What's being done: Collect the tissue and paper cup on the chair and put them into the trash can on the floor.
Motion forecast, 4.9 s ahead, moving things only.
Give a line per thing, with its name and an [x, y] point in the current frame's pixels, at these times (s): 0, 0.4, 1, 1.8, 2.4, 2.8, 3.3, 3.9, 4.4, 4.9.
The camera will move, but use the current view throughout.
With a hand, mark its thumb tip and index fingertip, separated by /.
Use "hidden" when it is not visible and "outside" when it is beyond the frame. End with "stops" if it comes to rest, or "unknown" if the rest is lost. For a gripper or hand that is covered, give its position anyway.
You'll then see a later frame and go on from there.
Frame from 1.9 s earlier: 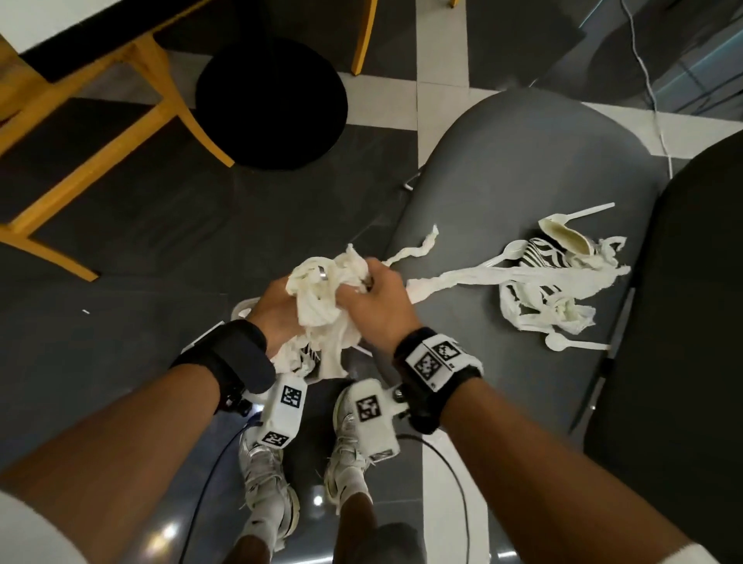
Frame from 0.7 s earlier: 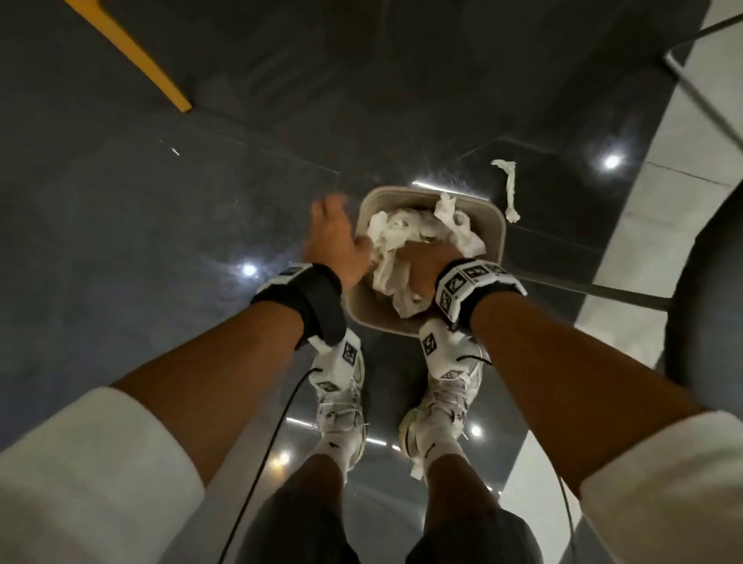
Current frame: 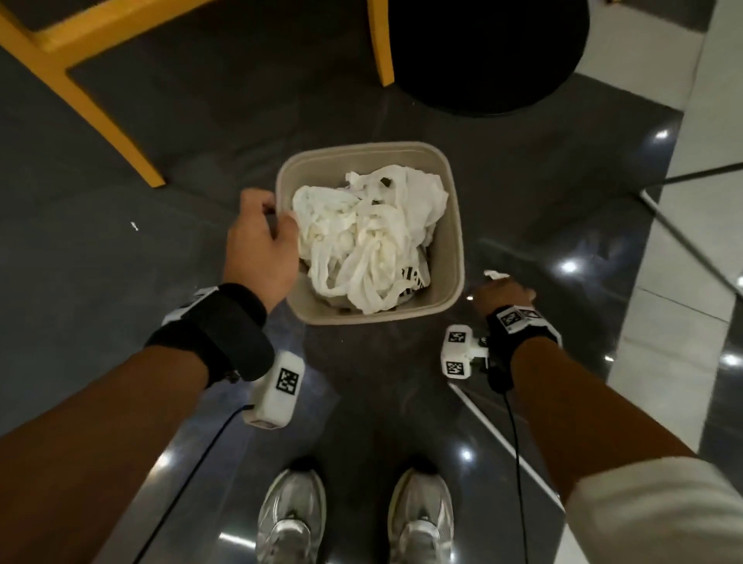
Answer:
crumpled white tissue wad: [362, 242] [362, 242] [382, 364] hidden hidden hidden [704, 511] hidden hidden hidden
small beige trash can: [369, 233] [368, 231] [414, 384] [463, 389] stops
long white tissue bunch: outside outside outside outside outside outside outside [466, 349] [445, 352] [727, 546]
left hand: [287, 211]/[281, 205] [295, 211]/[290, 180] [339, 348]/[339, 313] outside outside outside outside [424, 388]/[437, 374] [430, 390]/[415, 376] [723, 323]/[711, 318]
right hand: [480, 289]/[484, 291] [482, 281]/[487, 284] [388, 358]/[397, 345] unknown

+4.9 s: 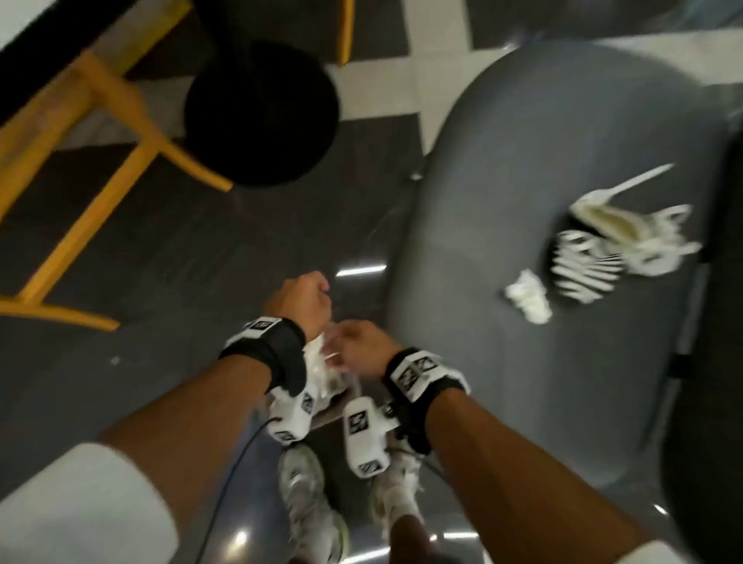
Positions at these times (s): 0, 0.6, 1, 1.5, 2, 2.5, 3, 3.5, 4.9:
flattened zebra-striped paper cup: [585, 266] [588, 274] [572, 294] [572, 294] [572, 294] [483, 339] [295, 380] hidden [295, 375]
open zebra-striped paper cup: [612, 222] [623, 223] [590, 241] [595, 237] [597, 254] [536, 272] [290, 324] [304, 352] [308, 348]
white plastic fork: [627, 184] [627, 184] [627, 184] [566, 171] [532, 237] [480, 270] [252, 340] hidden [261, 363]
small crumpled tissue piece: [529, 297] [529, 297] [529, 297] [513, 297] [496, 297] hidden hidden hidden hidden
twisted white tissue clump: [662, 245] [643, 249] [631, 252] [616, 255] [601, 288] [535, 304] [291, 347] [313, 339] [311, 354]
left hand: [318, 300]/[329, 294] [576, 315]/[608, 218] [517, 284]/[580, 240] [542, 225]/[589, 180] [528, 254]/[506, 247] [492, 313]/[474, 297] [287, 358]/[282, 347] [298, 370]/[287, 360] [288, 413]/[300, 403]
right hand: [327, 352]/[319, 355] [626, 259]/[636, 189] [608, 257]/[598, 198] [613, 258]/[605, 217] [590, 297]/[587, 276] [518, 314]/[517, 298] [313, 351]/[318, 330] [307, 376]/[318, 357] [317, 396]/[318, 402]

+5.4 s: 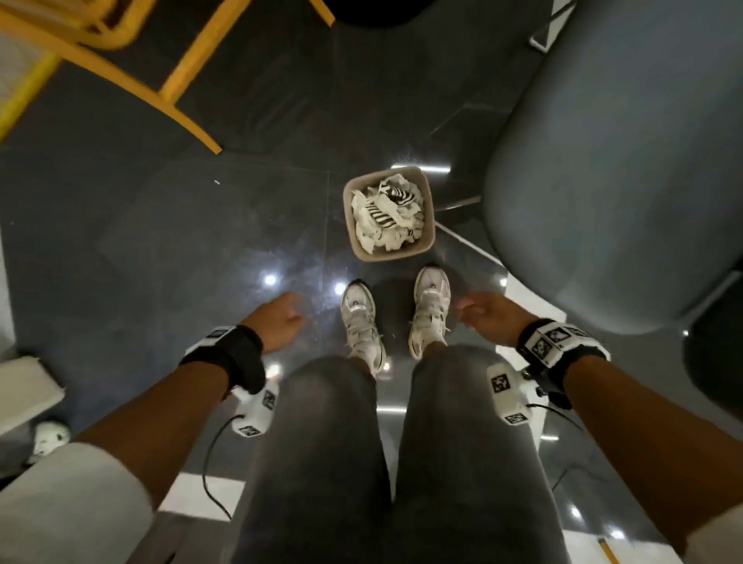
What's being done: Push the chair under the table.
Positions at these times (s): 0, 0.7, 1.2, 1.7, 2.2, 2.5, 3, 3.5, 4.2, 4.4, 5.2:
left hand: [307, 311]/[306, 302] [166, 441]/[176, 436] [117, 428]/[125, 436] [265, 455]/[276, 443] [495, 521]/[498, 505] [625, 491]/[618, 476] outside outside unknown
right hand: [460, 313]/[451, 313] outside outside outside outside outside outside outside unknown

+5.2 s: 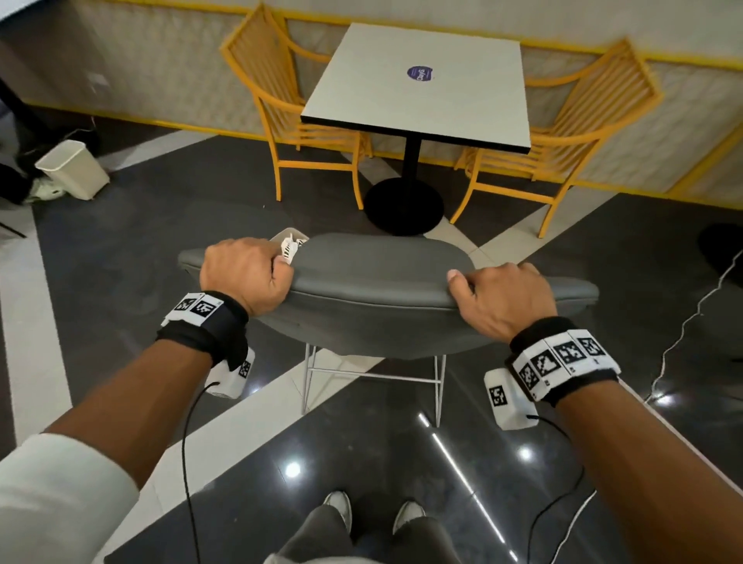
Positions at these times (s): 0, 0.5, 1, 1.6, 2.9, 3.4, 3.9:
left hand: [282, 259]/[266, 274] [273, 254]/[258, 270] [281, 218]/[273, 233] [314, 139]/[306, 153] [353, 56]/[346, 71] [352, 61]/[343, 75] [346, 94]/[341, 77]
right hand: [455, 272]/[481, 305] [466, 273]/[487, 306] [467, 239]/[481, 266] [464, 153]/[476, 172] [474, 66]/[485, 80] [472, 72]/[483, 86] [456, 99]/[464, 91]

